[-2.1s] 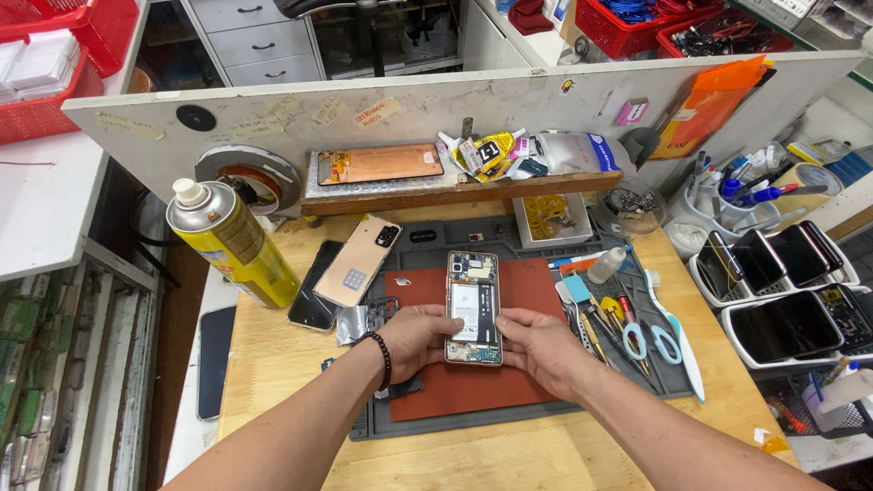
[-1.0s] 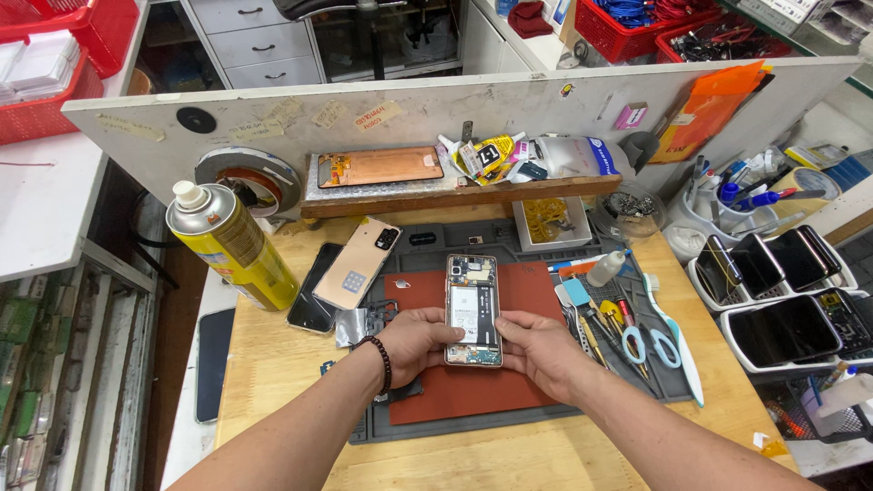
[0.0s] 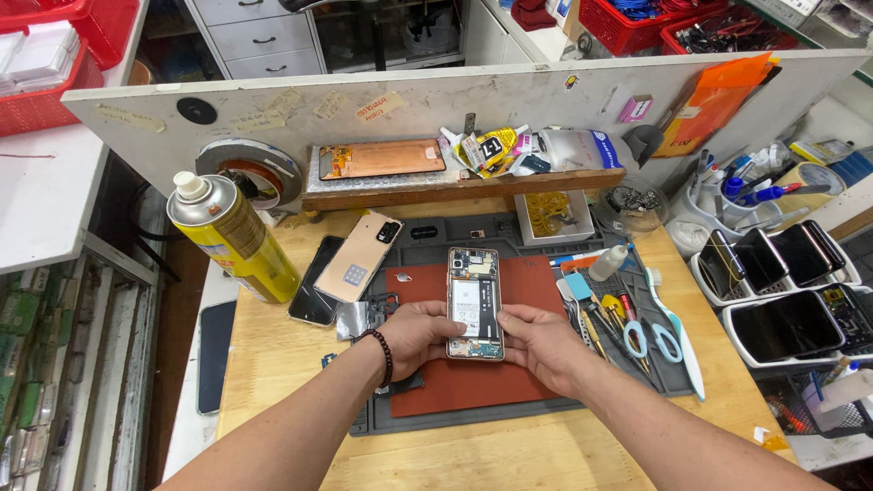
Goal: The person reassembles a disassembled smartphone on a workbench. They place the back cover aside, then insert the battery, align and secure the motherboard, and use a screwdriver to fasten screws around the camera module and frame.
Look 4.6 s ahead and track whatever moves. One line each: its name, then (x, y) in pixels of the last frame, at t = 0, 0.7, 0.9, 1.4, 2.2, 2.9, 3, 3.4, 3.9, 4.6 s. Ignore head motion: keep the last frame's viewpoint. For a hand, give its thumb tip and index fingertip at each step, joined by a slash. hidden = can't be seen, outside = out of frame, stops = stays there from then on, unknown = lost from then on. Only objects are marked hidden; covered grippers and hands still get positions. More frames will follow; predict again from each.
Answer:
small black speaker module: (402, 385) (402, 385) (402, 385) (402, 385) (410, 345) (476, 337) stops
left hand: (463, 327)/(470, 318) (463, 325)/(469, 316) (464, 324)/(469, 317) (390, 304)/(391, 300) (400, 362)/(395, 351) (460, 334)/(460, 329) (461, 336)/(462, 331) (459, 338)/(459, 333) stops
right hand: (502, 312)/(487, 312) (502, 312)/(485, 311) (501, 311)/(485, 311) (516, 309)/(504, 312) (493, 301)/(490, 306) (489, 319)/(487, 322) (491, 322)/(489, 326) (490, 332)/(490, 329) stops

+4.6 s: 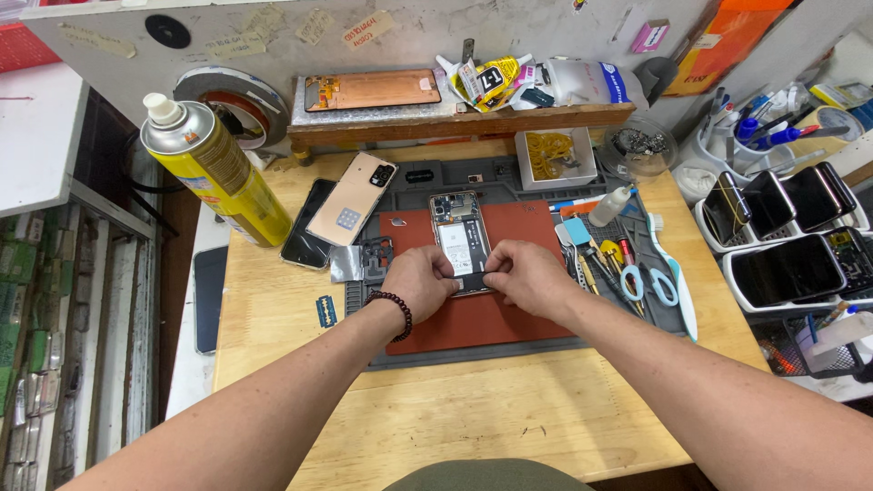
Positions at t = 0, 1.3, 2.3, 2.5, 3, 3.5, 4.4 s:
left hand: (456, 288)/(449, 281) (451, 286)/(436, 290) (454, 289)/(442, 291) (465, 290)/(442, 296) (477, 279)/(455, 268) (487, 284)/(466, 286) (483, 288)/(472, 287)

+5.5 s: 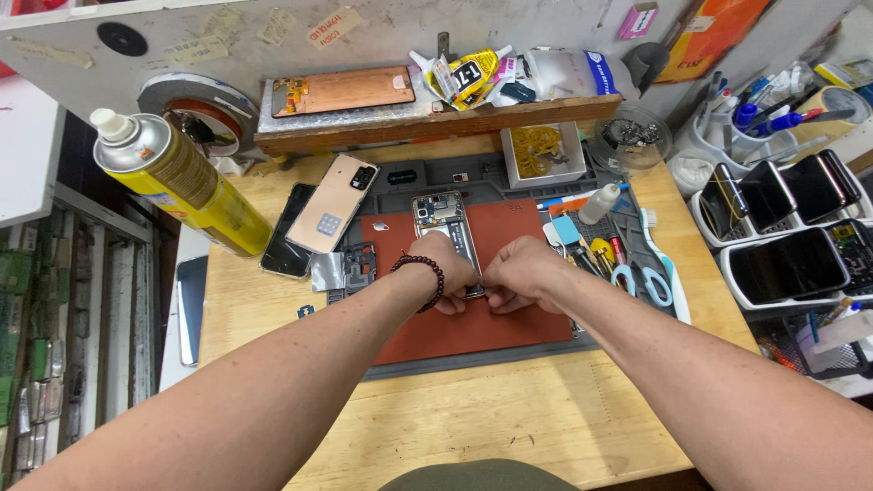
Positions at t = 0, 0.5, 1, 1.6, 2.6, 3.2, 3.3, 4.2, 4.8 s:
opened smartphone with exposed battery: (449, 247) (446, 246) (446, 246) (445, 246) (444, 247) (445, 248) (445, 248) (446, 257) (442, 266)
small black speaker module: hidden hidden (454, 288) (453, 287) (452, 288) hidden hidden hidden (427, 309)
left hand: (475, 278)/(463, 284) (474, 278)/(461, 285) (436, 303)/(422, 284) (434, 300)/(422, 287) (433, 299)/(427, 276) (478, 267)/(428, 227) (489, 268)/(435, 218) (467, 298)/(437, 246) (362, 286)/(369, 237)
right hand: (483, 280)/(489, 282) (482, 280)/(488, 285) (482, 286)/(488, 284) (481, 288)/(487, 284) (477, 299)/(480, 279) (479, 299)/(476, 282) (488, 291)/(481, 287) (490, 285)/(483, 283) (494, 284)/(490, 283)

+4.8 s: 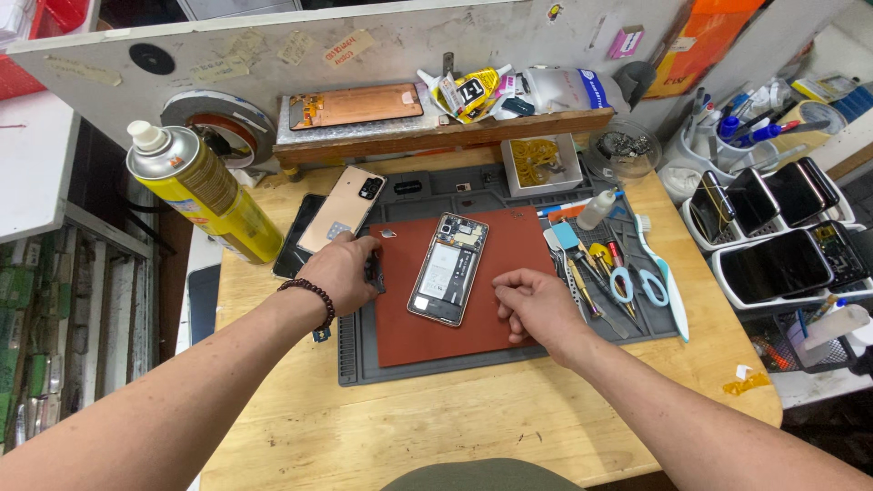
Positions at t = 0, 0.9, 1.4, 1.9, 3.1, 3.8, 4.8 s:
opened smartphone with exposed battery: (449, 269) (449, 269) (449, 269) (447, 274) (446, 275) (433, 260) (431, 261)
black motherboard cover with foil flap: (366, 270) (413, 290) (455, 250) stops
left hand: (370, 292)/(377, 245) (406, 270)/(413, 263) (443, 228)/(445, 222) (440, 236)/(441, 224) (442, 238)/(446, 223) (436, 291)/(425, 250) (432, 288)/(463, 259)
right hand: (497, 289)/(493, 288) (500, 290)/(493, 289) (481, 234)/(480, 232) (478, 240)/(481, 238) (476, 244)/(488, 240) (482, 261)/(495, 265) (477, 240)/(482, 242)

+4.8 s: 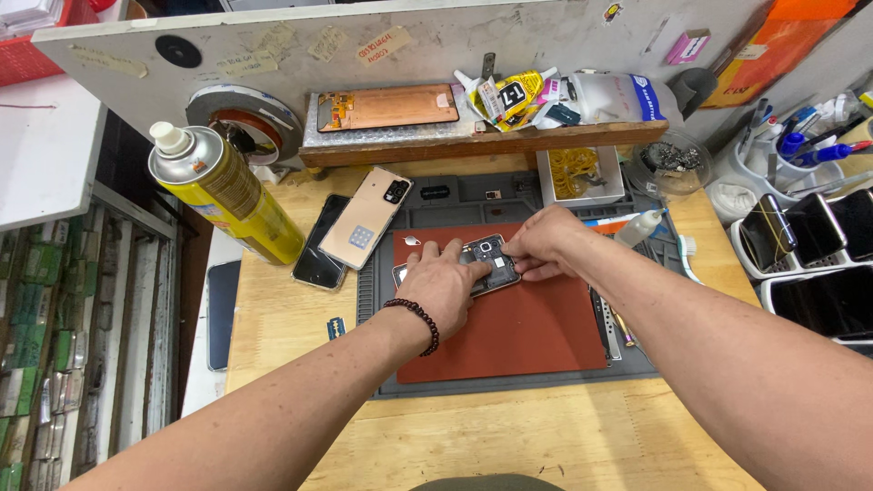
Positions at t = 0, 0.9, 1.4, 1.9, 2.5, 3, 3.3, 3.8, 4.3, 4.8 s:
left hand: (456, 299)/(490, 269) (489, 284)/(486, 266) (494, 285)/(483, 262) (495, 286)/(471, 252) (490, 289)/(472, 252) (488, 296)/(468, 250) (493, 291)/(470, 253) (483, 294)/(489, 265) (485, 295)/(495, 263) (485, 300)/(502, 266)
right hand: (505, 248)/(510, 250) (509, 274)/(524, 271) (508, 277)/(524, 269) (512, 280)/(502, 236) (512, 280)/(494, 240) (513, 280)/(506, 240) (515, 277)/(509, 248) (513, 291)/(512, 259) (515, 307)/(522, 265) (519, 301)/(527, 267)

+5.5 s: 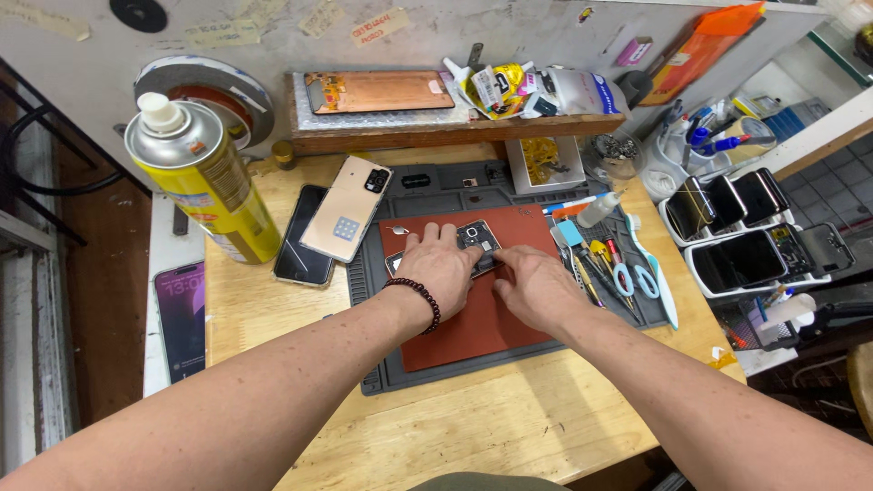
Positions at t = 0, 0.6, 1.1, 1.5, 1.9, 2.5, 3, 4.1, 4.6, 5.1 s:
opened smartphone with exposed battery: (445, 255) (440, 258) (460, 262) (447, 263) (443, 262) (452, 266) (467, 266) stops
black motherboard cover with foil flap: (472, 247) (473, 250) (500, 258) (492, 255) (488, 255) (493, 261) stops
gold precision screwdriver: (603, 271) (603, 271) (595, 243) (588, 221) (563, 222) (577, 200) (569, 207) (531, 214) (529, 218) (528, 223)
left hand: (458, 280)/(475, 255) (454, 287)/(469, 252) (466, 291)/(476, 252) (459, 294)/(461, 249) (457, 294)/(459, 249) (418, 270)/(416, 247) (462, 310)/(445, 252) (477, 241)/(465, 243) (476, 243)/(464, 247) (474, 248)/(461, 253)
right hand: (499, 287)/(498, 254) (491, 304)/(492, 257) (564, 288)/(566, 264) (567, 219)/(551, 222) (554, 229)/(539, 221) (565, 194)/(578, 181) (559, 203)/(571, 190) (529, 193)/(535, 192) (527, 199)/(534, 194) (523, 207)/(530, 196)

